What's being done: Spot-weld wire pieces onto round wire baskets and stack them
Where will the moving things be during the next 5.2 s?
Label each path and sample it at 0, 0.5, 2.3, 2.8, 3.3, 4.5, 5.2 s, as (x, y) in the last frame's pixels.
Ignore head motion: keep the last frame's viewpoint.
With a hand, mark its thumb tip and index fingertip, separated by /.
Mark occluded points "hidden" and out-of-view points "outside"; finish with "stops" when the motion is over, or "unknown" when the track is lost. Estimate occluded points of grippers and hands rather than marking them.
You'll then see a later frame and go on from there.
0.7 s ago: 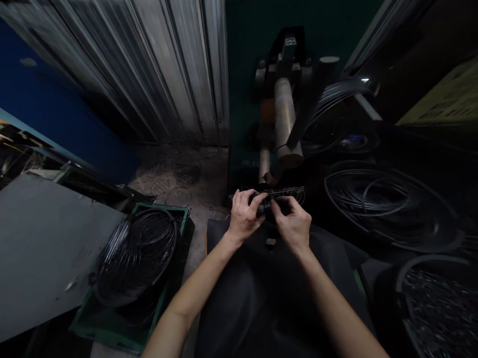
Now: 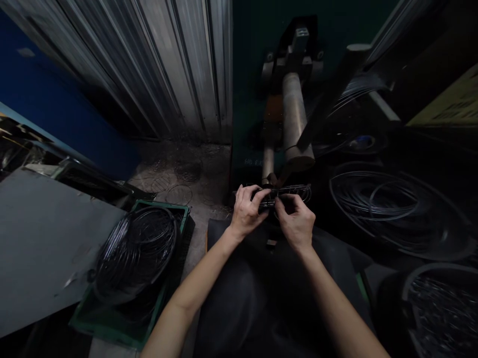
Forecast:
round wire basket: (273, 196) (272, 194) (277, 217) (280, 247) (287, 252) (279, 203) (272, 199)
left hand: (265, 207)/(268, 190) (264, 205)/(268, 188) (251, 225)/(247, 207) (258, 251)/(255, 227) (267, 256)/(266, 230) (254, 214)/(243, 195) (252, 211)/(241, 189)
right hand: (277, 199)/(278, 199) (277, 198)/(279, 197) (438, 327)/(463, 356) unknown

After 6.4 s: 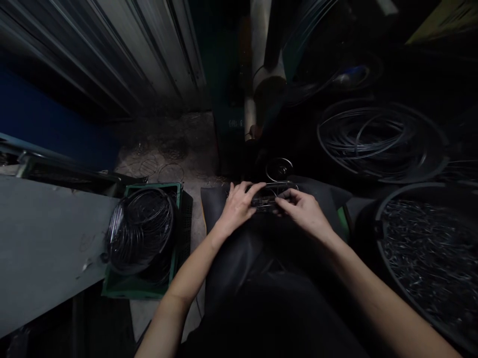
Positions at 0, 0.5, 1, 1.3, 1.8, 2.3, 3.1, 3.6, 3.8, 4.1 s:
round wire basket: (266, 197) (260, 177) (254, 159) (255, 149) (256, 146) (254, 143) (250, 151) (268, 199) stops
short wire piece: (274, 197) (266, 177) (259, 161) (259, 152) (258, 148) (257, 148) hidden hidden hidden hidden
left hand: (253, 204)/(264, 185) (246, 192)/(255, 170) (238, 176)/(248, 156) (238, 168)/(246, 149) (239, 163)/(245, 144) (238, 161)/(244, 144) (231, 167)/(221, 152) (254, 208)/(256, 185) (259, 206)/(262, 185) (259, 207)/(261, 184)
right hand: (274, 198)/(277, 200) (268, 183)/(268, 185) (262, 166)/(262, 166) (261, 160)/(262, 160) (260, 156)/(261, 156) (259, 154)/(260, 155) (391, 223)/(412, 237) (401, 230)/(415, 251) (410, 237)/(429, 262) unknown

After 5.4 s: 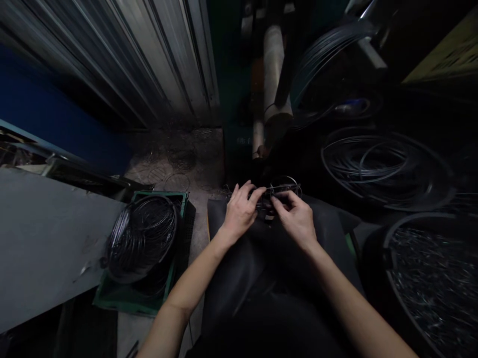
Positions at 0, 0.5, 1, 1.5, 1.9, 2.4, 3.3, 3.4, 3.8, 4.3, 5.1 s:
round wire basket: (267, 197) (264, 177) (263, 171) (263, 166) (262, 165) (263, 165) (276, 224) (274, 223) (275, 221) (274, 216) (270, 202)
short wire piece: (272, 191) (265, 178) (266, 172) (264, 168) (264, 167) (264, 166) hidden hidden hidden hidden hidden
left hand: (250, 207)/(263, 189) (247, 189)/(259, 172) (246, 183)/(256, 166) (247, 178)/(256, 162) (248, 175)/(256, 161) (247, 176)/(254, 161) (276, 229)/(284, 205) (262, 234)/(256, 202) (256, 232)/(257, 206) (253, 225)/(257, 202) (256, 211)/(268, 192)
right hand: (271, 197)/(272, 199) (267, 183)/(266, 184) (266, 178)/(266, 179) (265, 174)/(265, 174) stops

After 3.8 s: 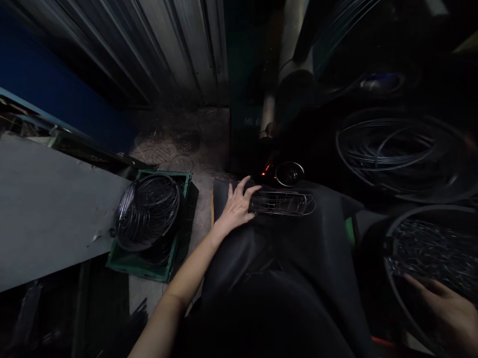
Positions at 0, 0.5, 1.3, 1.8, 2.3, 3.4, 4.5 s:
round wire basket: (278, 203) (277, 198) (274, 183) (275, 167) (275, 150) (270, 142) (280, 204)
short wire piece: hidden hidden (284, 174) (275, 164) (274, 149) (274, 139) hidden
left hand: (257, 212)/(261, 187) (255, 206)/(260, 183) (259, 191)/(274, 172) (256, 180)/(265, 157) (259, 164)/(264, 143) (255, 156)/(263, 135) (268, 213)/(277, 180)

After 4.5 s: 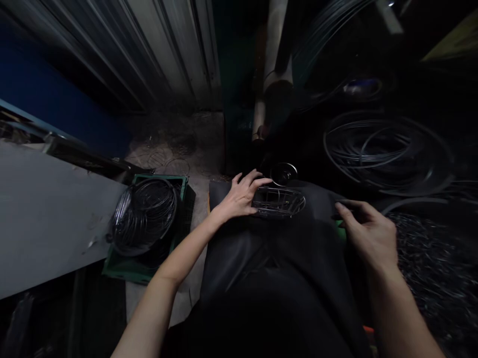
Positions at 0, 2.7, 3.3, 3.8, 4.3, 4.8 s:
round wire basket: (272, 201) (241, 214) (239, 213) (240, 214) (241, 211) (239, 196)
left hand: (261, 210)/(267, 179) (208, 225)/(200, 207) (210, 225)/(199, 204) (203, 223)/(201, 213) (203, 213)/(197, 208) (187, 210)/(186, 203)
right hand: (338, 205)/(338, 201) (269, 208)/(273, 207) (279, 206)/(286, 208) (271, 209)/(276, 207) (275, 206)/(283, 204) (281, 170)/(289, 166)

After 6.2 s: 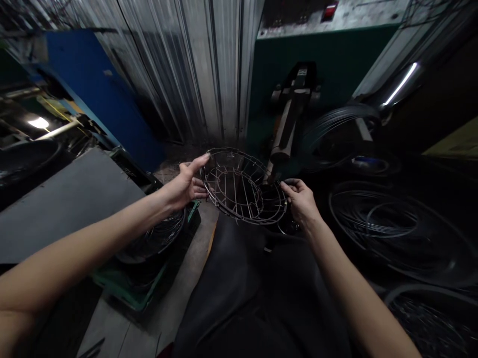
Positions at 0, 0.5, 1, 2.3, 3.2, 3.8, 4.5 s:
round wire basket: (243, 187) (246, 166) (250, 159) (249, 180) (247, 178) (248, 177) (248, 182)
left hand: (206, 156)/(204, 161) (224, 128)/(210, 131) (229, 114)/(211, 120) unknown
right hand: (281, 183)/(287, 183) (280, 170)/(286, 172) (285, 168)/(289, 170) (282, 184)/(284, 183) (284, 184)/(285, 184) (283, 183)/(286, 185) (316, 199)/(319, 194)

